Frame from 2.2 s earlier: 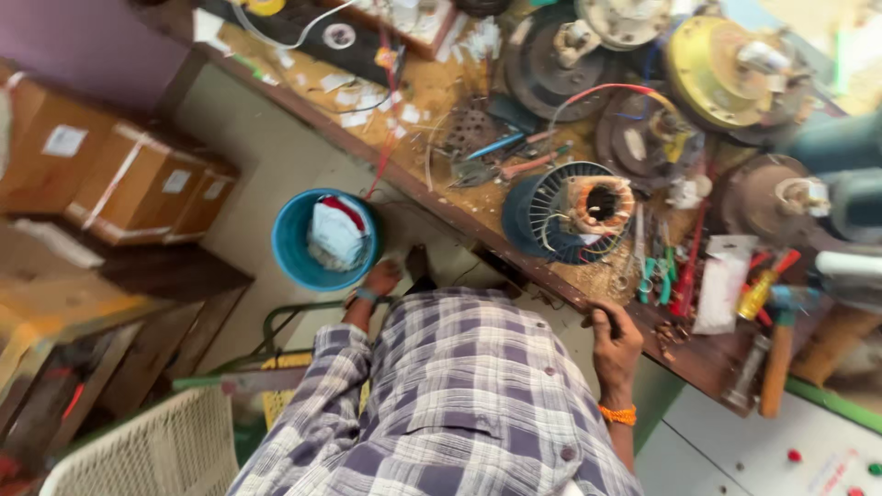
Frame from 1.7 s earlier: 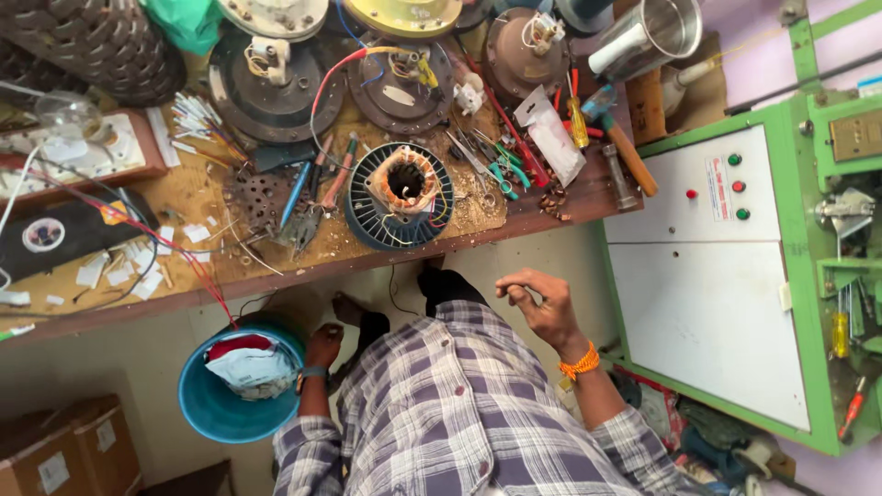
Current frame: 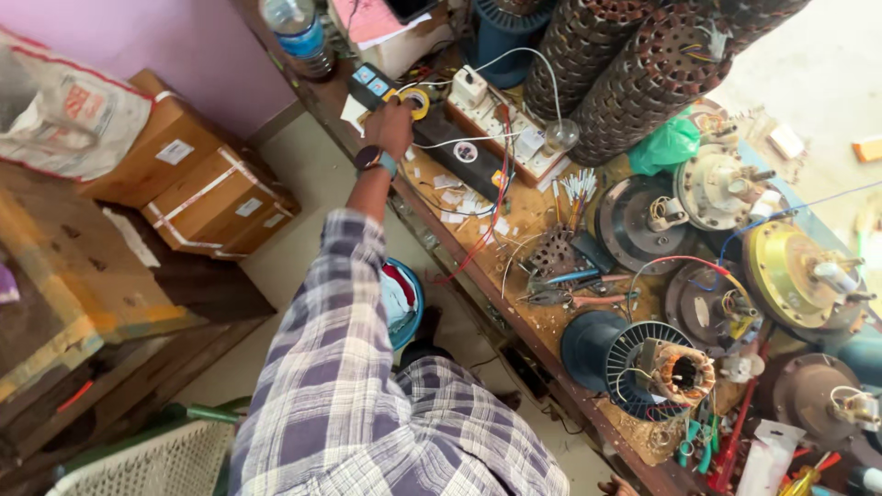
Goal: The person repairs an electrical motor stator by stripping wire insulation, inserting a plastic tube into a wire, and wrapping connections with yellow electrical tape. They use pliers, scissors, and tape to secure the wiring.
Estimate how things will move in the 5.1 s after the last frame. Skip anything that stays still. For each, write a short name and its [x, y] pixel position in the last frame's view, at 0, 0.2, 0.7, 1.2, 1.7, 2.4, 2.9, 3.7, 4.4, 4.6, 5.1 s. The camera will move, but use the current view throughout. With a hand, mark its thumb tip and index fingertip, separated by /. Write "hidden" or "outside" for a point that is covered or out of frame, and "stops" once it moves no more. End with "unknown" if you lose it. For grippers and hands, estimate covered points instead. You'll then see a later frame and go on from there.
yellow electrical tape roll: [413, 103] [448, 132] [614, 459] outside outside outside outside outside outside outside outside
left hand: [416, 120]/[419, 105] [443, 157]/[442, 139] [575, 438]/[605, 453] outside outside [703, 492]/[702, 481] outside outside outside outside [697, 473]/[691, 464]

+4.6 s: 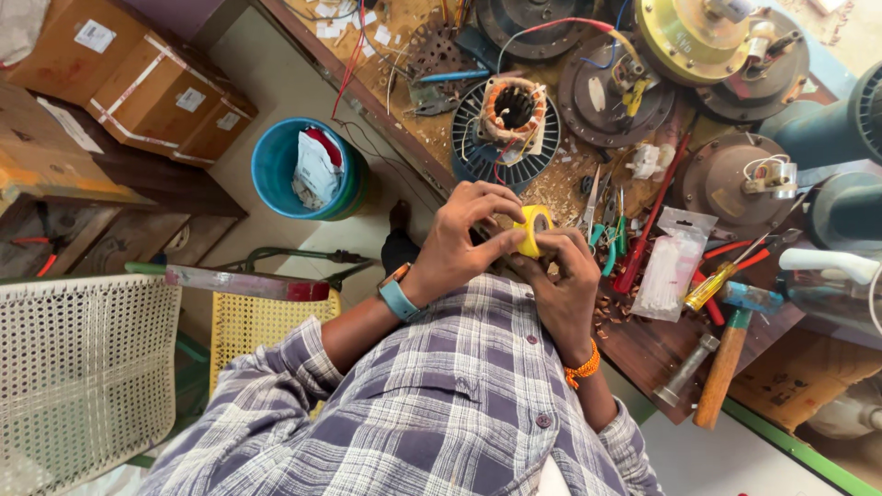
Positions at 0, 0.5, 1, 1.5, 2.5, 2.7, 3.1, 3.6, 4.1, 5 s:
yellow electrical tape roll: [532, 230] [517, 226] [514, 227] [496, 253] [465, 182] [459, 187] [437, 202] [449, 187] [531, 179] [537, 189]
steel scissors: [588, 209] [588, 209] [588, 209] [588, 209] [588, 209] [560, 217] [532, 227] [516, 269] [553, 236] [578, 221]
left hand: [518, 234]/[516, 216] [501, 199]/[498, 193] [498, 220]/[498, 203] [483, 202]/[484, 200] [465, 187]/[468, 176] [454, 186]/[456, 179] [453, 188]/[476, 191] [467, 184]/[484, 174] [558, 174]/[555, 161] [569, 174]/[565, 162]
right hand: [514, 257]/[529, 240] [505, 252]/[519, 235] [500, 262]/[514, 237] [497, 283]/[503, 262] [553, 242]/[579, 232] [537, 254]/[572, 237] [500, 256]/[543, 237] [496, 289]/[514, 275] [533, 291]/[563, 243] [595, 268]/[598, 227]

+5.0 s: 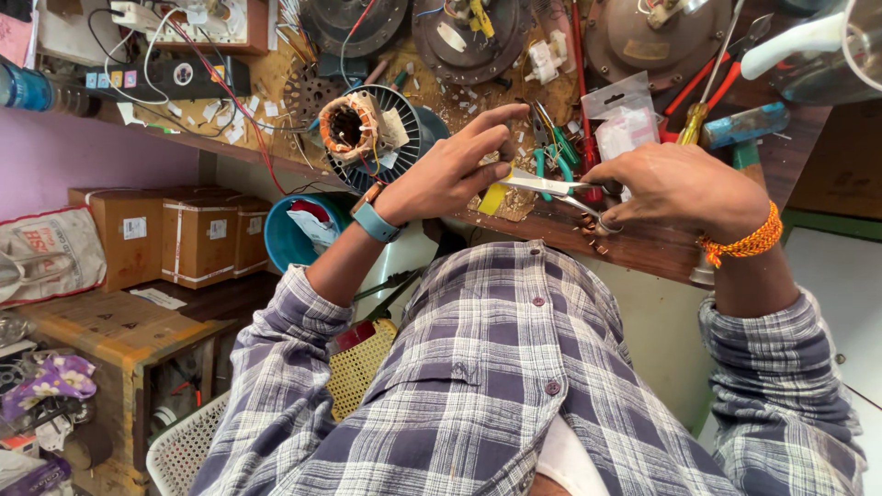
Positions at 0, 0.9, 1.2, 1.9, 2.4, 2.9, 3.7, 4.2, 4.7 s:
yellow electrical tape roll: [491, 200] [477, 180] [492, 179] [503, 188] [482, 173] [448, 159] stops
steel scissors: [561, 190] [557, 126] [546, 96] [517, 121] stops
short piece of yellow tape: hidden [493, 124] [510, 137] [526, 149] [588, 180] [608, 173] [420, 180] [374, 167] [375, 163]
blue stator lead wire: hidden hidden hidden hidden hidden hidden hidden [357, 190] [379, 183]
left hand: [508, 170]/[500, 160] [487, 125]/[488, 121] [505, 136]/[505, 138] [518, 149]/[515, 148] [494, 143]/[485, 149] [364, 184]/[364, 184] [351, 168]/[332, 148] [347, 177]/[329, 154] [365, 178]/[373, 160]
right hand: [602, 230]/[586, 184] [583, 157]/[587, 122] [577, 113]/[585, 102] [530, 153]/[526, 147] [595, 184]/[592, 180] [614, 177]/[611, 175] [425, 182]/[423, 183] [375, 168]/[383, 168] [377, 165]/[383, 164]

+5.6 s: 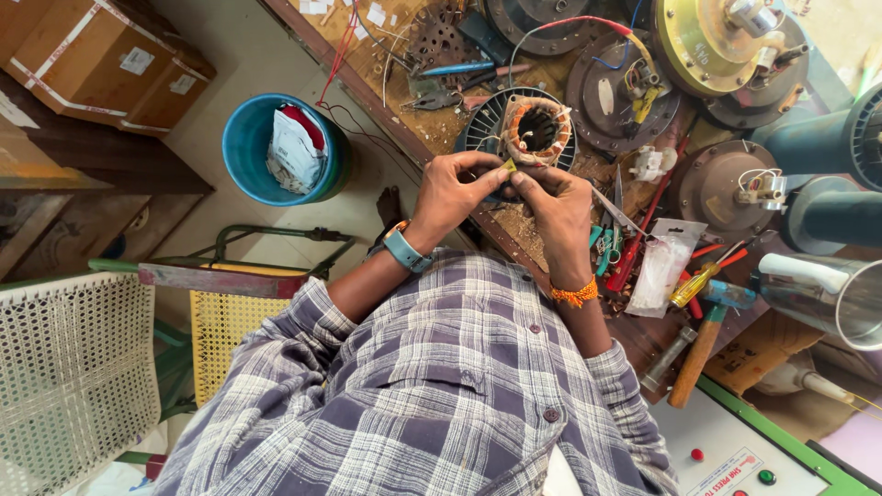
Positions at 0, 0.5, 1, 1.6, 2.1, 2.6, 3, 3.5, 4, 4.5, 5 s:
blue stator lead wire: hidden hidden [485, 222] [478, 210] [482, 213] [487, 225] [497, 225] [490, 231] [491, 228] [497, 230] [503, 228]
left hand: [501, 173]/[501, 165] [501, 173]/[501, 167] [506, 174]/[509, 175] [506, 175]/[510, 175] [507, 172]/[508, 174] [510, 174]/[510, 176] [506, 179]/[506, 180] [490, 182]/[500, 182] [490, 167]/[508, 173] [497, 170]/[505, 177] [480, 141]/[516, 172]
right hand: [516, 176]/[511, 169] [518, 180]/[513, 172] [547, 188]/[528, 188] [532, 195]/[514, 188] [474, 238]/[510, 197] [539, 194]/[519, 194] [521, 193]/[502, 193] [503, 199]/[494, 196] [497, 194]/[491, 198] [499, 197]/[492, 196] [504, 199]/[495, 203]

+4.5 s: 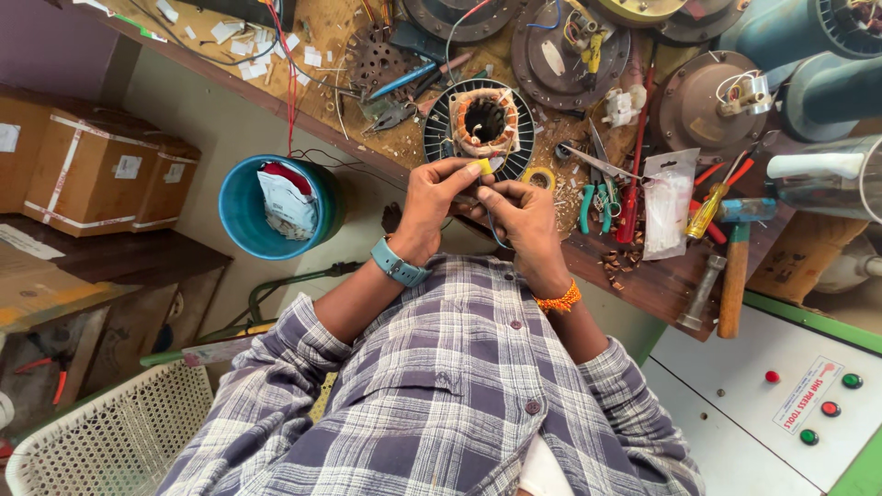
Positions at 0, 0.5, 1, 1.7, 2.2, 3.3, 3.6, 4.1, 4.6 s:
blue stator lead wire: [492, 225] [502, 221] [498, 222] [499, 228] [494, 230] [504, 229] [499, 221] [501, 222] [499, 192]
left hand: [472, 167]/[484, 170] [445, 146]/[491, 163] [463, 170]/[476, 165] [471, 169]/[478, 164] [478, 171]/[482, 168] [481, 174]/[488, 181] [480, 171]/[491, 178] [472, 160]/[490, 163] [477, 169]/[480, 173]
right hand: [483, 192]/[477, 193] [488, 193]/[481, 198] [491, 194]/[484, 201] [487, 199]/[480, 205] [485, 191]/[481, 193] [490, 194]/[484, 203] [499, 189]/[481, 197] [496, 184]/[492, 189] [488, 188]/[494, 186]

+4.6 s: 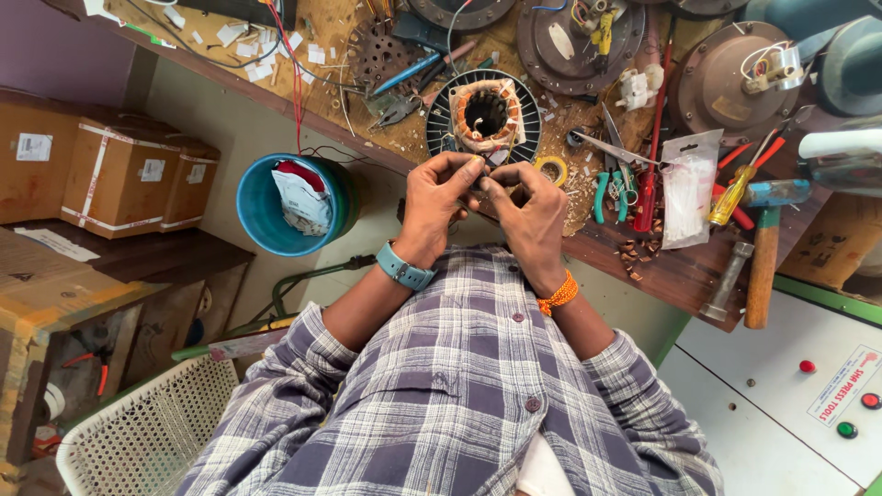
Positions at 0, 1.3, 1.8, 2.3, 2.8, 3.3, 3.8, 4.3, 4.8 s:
yellow electrical tape roll: [550, 169] [550, 169] [550, 169] [550, 169] [550, 169] [550, 169] [560, 169] [568, 205] [604, 243]
blue stator lead wire: [489, 190] [483, 185] [480, 184] [483, 184] [480, 188] [505, 201] [505, 201] hidden hidden
left hand: [475, 162]/[479, 165] [472, 172]/[480, 171] [466, 168]/[471, 175] [449, 171]/[455, 167] [472, 164]/[479, 167] [457, 163]/[472, 167] [468, 227]/[478, 217] [556, 224]/[547, 157] [579, 254]/[602, 191]
right hand: [487, 182]/[493, 179] [484, 186]/[488, 184] [486, 185]/[489, 180] [490, 185]/[489, 180] [487, 189]/[487, 180] [541, 180]/[540, 177] [546, 189]/[564, 171] [582, 225]/[594, 212] [595, 242]/[603, 223]

